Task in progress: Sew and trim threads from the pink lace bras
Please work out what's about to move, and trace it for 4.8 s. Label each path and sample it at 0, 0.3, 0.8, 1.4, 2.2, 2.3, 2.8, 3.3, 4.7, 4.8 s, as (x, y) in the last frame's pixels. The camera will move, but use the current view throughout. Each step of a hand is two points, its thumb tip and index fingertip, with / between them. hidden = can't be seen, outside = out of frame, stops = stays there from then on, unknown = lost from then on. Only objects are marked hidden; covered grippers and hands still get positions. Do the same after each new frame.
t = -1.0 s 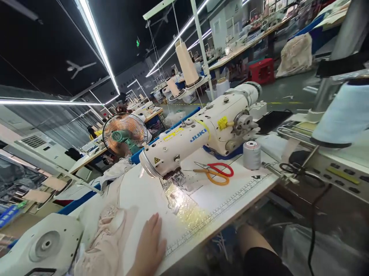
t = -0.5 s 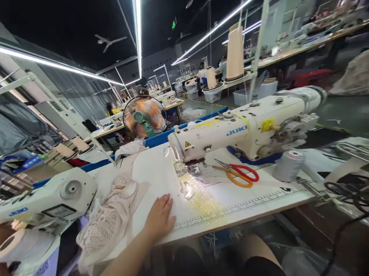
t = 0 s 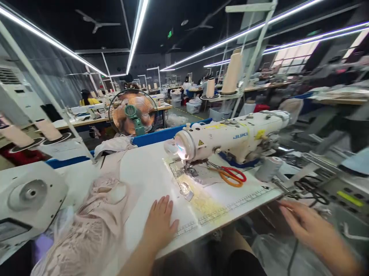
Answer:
pink lace bra: (95, 222) (95, 222) (95, 222) (95, 222) (139, 166) (136, 168) (148, 183) (155, 191) (165, 193) (165, 196)
right hand: (275, 202)/(273, 200) (268, 207)/(264, 202) (223, 201)/(216, 193) (195, 205)/(187, 201) (142, 178)/(142, 178) (145, 183)/(142, 183) (165, 195)/(161, 195) (170, 179)/(170, 177) (181, 184)/(178, 183) (178, 179)/(179, 183)

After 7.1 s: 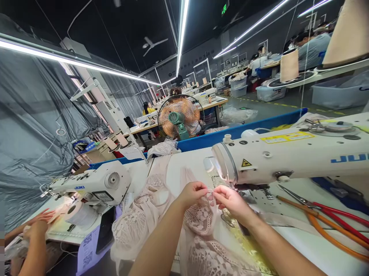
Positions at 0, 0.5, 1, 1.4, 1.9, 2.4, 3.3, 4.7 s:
pink lace bra: (205, 234) (204, 236) (202, 236) (203, 234) (203, 233) (203, 233) (208, 240) (207, 253)
left hand: (210, 191)/(208, 194) (211, 192)/(209, 195) (213, 194)/(209, 194) (211, 194)/(209, 193) (211, 194)/(209, 194) (212, 194)/(210, 195) (199, 202)/(198, 195) (196, 255)/(191, 231)
right hand: (211, 192)/(212, 196) (211, 193)/(213, 198) (211, 194)/(213, 199) (212, 194)/(214, 199) (212, 194)/(215, 199) (211, 194)/(214, 196) (210, 184)/(210, 189) outside

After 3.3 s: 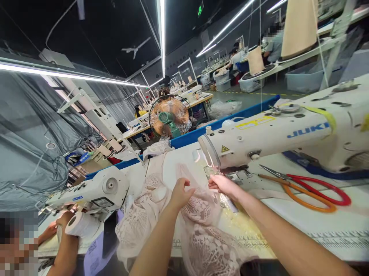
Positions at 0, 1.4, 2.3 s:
pink lace bra: (205, 226) (205, 237) (214, 238)
left hand: (193, 192)/(192, 187) (196, 241)/(190, 221) (197, 240)/(190, 219)
right hand: (202, 175)/(203, 180) (267, 275)/(268, 275) (293, 269)/outside

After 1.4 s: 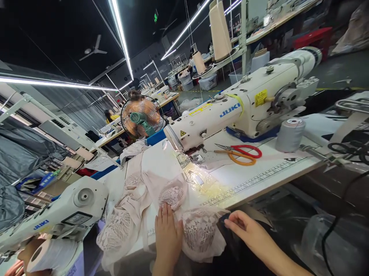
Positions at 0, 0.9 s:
right hand: (223, 221)/(225, 222) (236, 210)/(243, 226)

